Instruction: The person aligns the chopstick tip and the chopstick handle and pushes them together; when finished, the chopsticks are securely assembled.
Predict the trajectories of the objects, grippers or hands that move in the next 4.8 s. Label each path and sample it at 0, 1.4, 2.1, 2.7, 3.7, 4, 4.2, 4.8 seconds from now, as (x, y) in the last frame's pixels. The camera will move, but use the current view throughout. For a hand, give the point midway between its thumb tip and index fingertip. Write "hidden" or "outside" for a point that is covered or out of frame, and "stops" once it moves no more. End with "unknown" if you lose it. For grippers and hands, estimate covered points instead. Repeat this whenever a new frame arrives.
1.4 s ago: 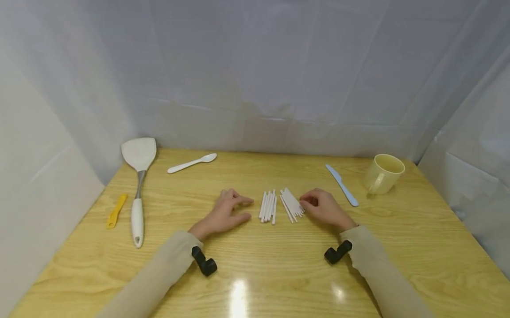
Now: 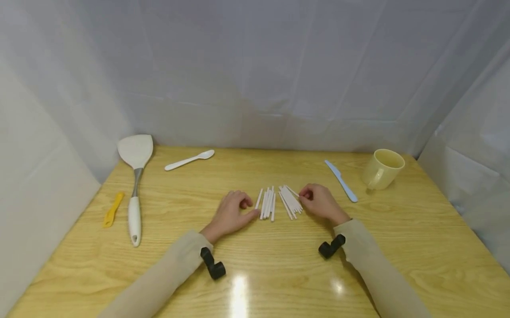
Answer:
white chopstick handle: (259, 199) (266, 200) (274, 203) (276, 206) (281, 215) (280, 227) (279, 226) (264, 218)
white chopstick tip: (293, 192) (297, 174) (297, 177) (296, 178) (291, 179) (281, 187) (281, 187) (262, 181)
left hand: (250, 207) (258, 206) (262, 213) (263, 214) (272, 218) (276, 221) (275, 221) (260, 212)
right hand: (291, 196) (286, 180) (285, 180) (285, 182) (281, 183) (273, 190) (272, 191) (285, 188)

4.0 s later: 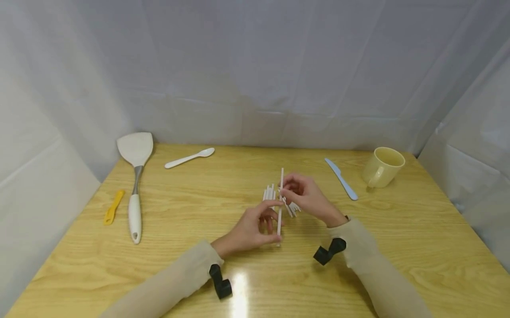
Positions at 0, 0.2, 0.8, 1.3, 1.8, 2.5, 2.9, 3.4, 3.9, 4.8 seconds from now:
white chopstick handle: (280, 225) (279, 224) (264, 216) (233, 208) (213, 211) (200, 208) stops
white chopstick tip: (281, 185) (281, 185) (262, 180) (229, 175) (212, 185) (204, 182) stops
left hand: (276, 219) (275, 219) (260, 210) (231, 202) (211, 203) (199, 201) (200, 197) (227, 206) (251, 206) (255, 205)
right hand: (273, 188) (272, 189) (285, 186) (288, 192) (289, 194) (290, 197) (292, 198) (296, 197) stops

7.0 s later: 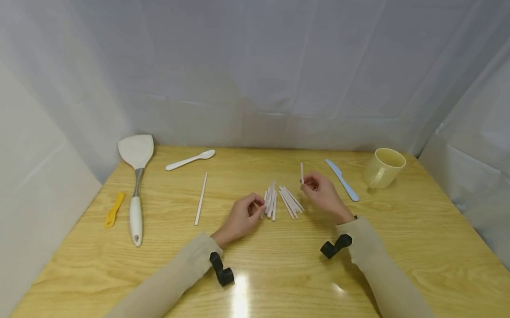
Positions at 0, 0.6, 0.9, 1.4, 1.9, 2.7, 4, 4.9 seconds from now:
white chopstick handle: (269, 194) (276, 199) (279, 203) (277, 202) (277, 202) (276, 203) (277, 221) (240, 209)
white chopstick tip: (302, 174) (304, 175) (304, 175) (304, 175) (302, 177) (300, 178) (278, 182) (237, 178)
left hand: (259, 205) (263, 211) (264, 212) (263, 210) (264, 211) (262, 211) (273, 216) (239, 205)
right hand: (293, 183) (291, 177) (290, 178) (290, 179) (289, 180) (286, 183) (276, 185) (288, 184)

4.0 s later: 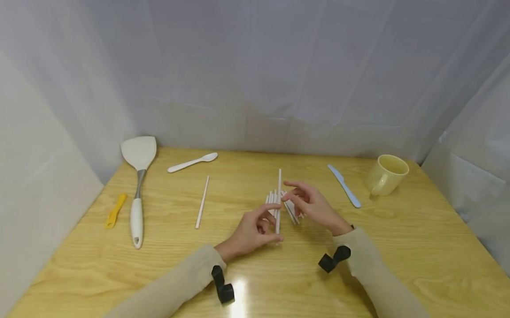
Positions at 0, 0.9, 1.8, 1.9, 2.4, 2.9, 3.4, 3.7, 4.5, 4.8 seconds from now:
white chopstick handle: (278, 225) (242, 213) (217, 211) (216, 211) (206, 211) (202, 212) stops
white chopstick tip: (280, 186) (239, 181) (219, 186) (218, 186) (211, 185) stops
left hand: (274, 220) (240, 208) (215, 209) (215, 209) (205, 208) (201, 207) (230, 207) (251, 213) (253, 221) (253, 218)
right hand: (278, 189) (290, 188) (288, 203) (289, 203) (289, 201) (290, 201) (293, 202) stops

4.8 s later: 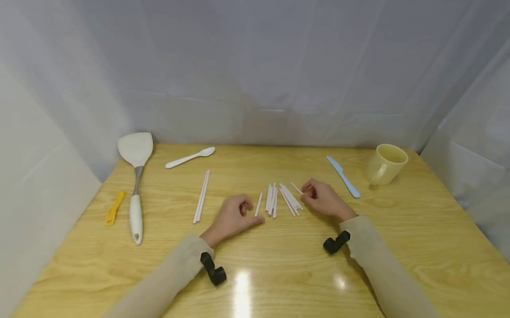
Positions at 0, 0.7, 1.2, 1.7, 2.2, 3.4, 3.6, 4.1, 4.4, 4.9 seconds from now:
white chopstick handle: (258, 204) (256, 198) (257, 194) (255, 191) (267, 202) (279, 214) (279, 214) (277, 214) (280, 226) (279, 239)
white chopstick tip: (297, 189) (298, 189) (300, 180) (309, 170) (301, 170) (290, 182) (290, 182) (289, 183) (285, 185) (278, 197)
left hand: (252, 212) (245, 209) (247, 200) (249, 200) (262, 213) (269, 226) (269, 227) (267, 227) (272, 225) (276, 231)
right hand: (295, 192) (296, 190) (296, 188) (296, 180) (289, 177) (278, 191) (276, 192) (274, 194) (274, 195) (269, 204)

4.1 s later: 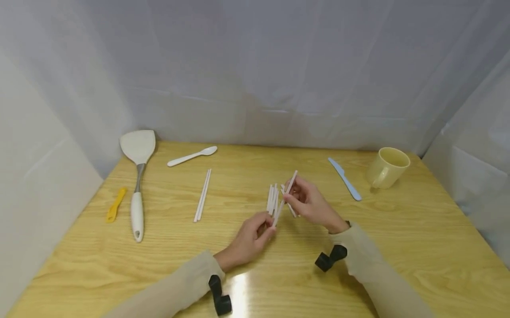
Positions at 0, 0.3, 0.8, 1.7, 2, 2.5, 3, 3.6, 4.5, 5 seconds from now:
white chopstick handle: (278, 215) (281, 227) (280, 240) (244, 217) (239, 216) (233, 215) (220, 208) (216, 207) stops
white chopstick tip: (291, 184) (287, 186) (280, 198) (244, 180) (242, 182) (238, 189) (224, 183) (220, 181) stops
left hand: (268, 228) (273, 226) (277, 232) (242, 209) (237, 209) (231, 212) (219, 205) (214, 203) (244, 207) (263, 208)
right hand: (276, 194) (275, 195) (270, 205) (290, 196) (290, 198) (291, 200) (296, 198) (298, 198) (296, 194) (292, 193)

